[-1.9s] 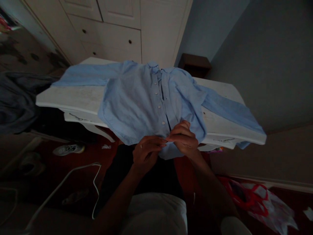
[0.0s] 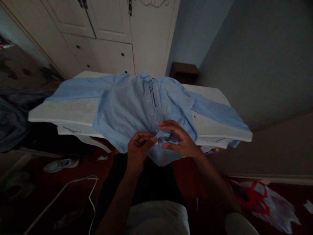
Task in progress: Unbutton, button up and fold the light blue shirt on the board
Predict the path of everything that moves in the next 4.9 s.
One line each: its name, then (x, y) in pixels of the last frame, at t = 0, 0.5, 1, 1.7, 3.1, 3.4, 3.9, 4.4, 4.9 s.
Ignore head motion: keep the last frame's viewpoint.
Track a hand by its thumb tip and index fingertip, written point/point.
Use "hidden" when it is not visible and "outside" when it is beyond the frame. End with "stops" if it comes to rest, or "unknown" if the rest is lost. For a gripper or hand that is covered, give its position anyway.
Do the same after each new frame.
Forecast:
left hand: (156, 139)/(150, 137) (154, 141)/(150, 139) (153, 142)/(147, 141) (156, 152)/(155, 143) unknown
right hand: (161, 148)/(159, 131) (158, 149)/(157, 145) (161, 147)/(157, 144) (162, 150)/(161, 144) (204, 130)/(204, 130) (189, 129)/(185, 124) (158, 126)/(157, 130) (156, 128)/(155, 130) (154, 132)/(154, 131)

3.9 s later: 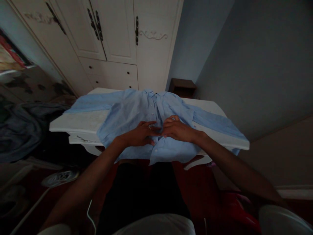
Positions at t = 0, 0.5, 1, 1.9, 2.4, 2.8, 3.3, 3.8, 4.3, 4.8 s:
left hand: (154, 144)/(163, 139) (157, 138)/(159, 135) (156, 138)/(155, 138) (154, 139)/(155, 137) (151, 140)/(153, 137) (161, 147)/(156, 142) (158, 146)/(158, 140) (157, 142)/(157, 144) (157, 142)/(159, 141) (153, 143)/(157, 140)
right hand: (163, 135)/(162, 138) (162, 136)/(160, 138) (159, 140)/(159, 140) (160, 137)/(159, 139) (158, 140)/(158, 139) (161, 143)/(161, 144) (161, 141)/(161, 143) stops

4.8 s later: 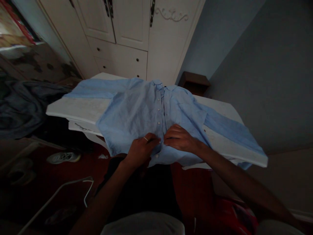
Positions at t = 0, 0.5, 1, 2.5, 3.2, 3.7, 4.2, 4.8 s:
left hand: (155, 143)/(159, 140) (154, 142)/(161, 140) (153, 142)/(161, 138) (160, 143)/(160, 137) (158, 138)/(158, 139) (157, 139)/(156, 140) (160, 139)/(157, 138) (160, 137)/(157, 138)
right hand: (165, 143)/(165, 145) (162, 141)/(163, 143) (162, 141)/(163, 143) (161, 141)/(161, 138) (161, 140)/(160, 138) (162, 141)/(159, 137) stops

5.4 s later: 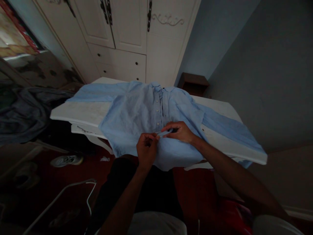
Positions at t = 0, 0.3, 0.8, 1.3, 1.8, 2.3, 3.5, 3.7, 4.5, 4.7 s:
left hand: (158, 136)/(153, 139) (158, 136)/(152, 140) (159, 136)/(152, 139) (163, 140)/(159, 138) (160, 138)/(155, 140) (156, 147)/(160, 149) (159, 138)/(154, 140) (160, 138)/(153, 140) (160, 139)/(154, 141) (160, 138)/(155, 141)
right hand: (163, 137)/(161, 132) (163, 138)/(159, 133) (164, 137)/(161, 133) (165, 138)/(162, 134) (165, 138)/(162, 134) (164, 140)/(160, 139) stops

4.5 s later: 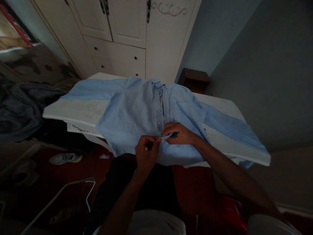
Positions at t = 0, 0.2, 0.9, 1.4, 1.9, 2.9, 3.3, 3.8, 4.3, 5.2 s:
left hand: (160, 139)/(153, 142) (160, 139)/(154, 142) (160, 141)/(160, 136) (154, 142)/(154, 138) (149, 126)/(146, 117) (145, 113)/(144, 110) (155, 116)/(157, 109) (154, 114)/(156, 113) (159, 127)/(157, 123) (159, 123)/(158, 126)
right hand: (166, 140)/(163, 140) (166, 139)/(163, 140) (166, 138)/(161, 135) (172, 126)/(164, 121) (172, 119)/(161, 120) (167, 114)/(157, 109) (162, 125)/(155, 125) (165, 118)/(155, 118) (165, 125)/(157, 122) (165, 122)/(164, 124)

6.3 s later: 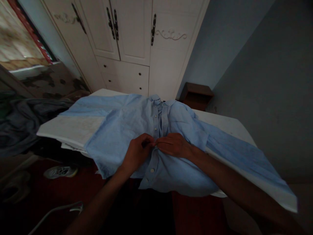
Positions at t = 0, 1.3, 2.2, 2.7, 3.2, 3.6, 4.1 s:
left hand: (154, 143)/(154, 143) (155, 149)/(156, 147) (153, 151)/(155, 151) (153, 151)/(155, 151) (154, 150)/(155, 150) (153, 148)/(153, 148) (153, 146)/(151, 147)

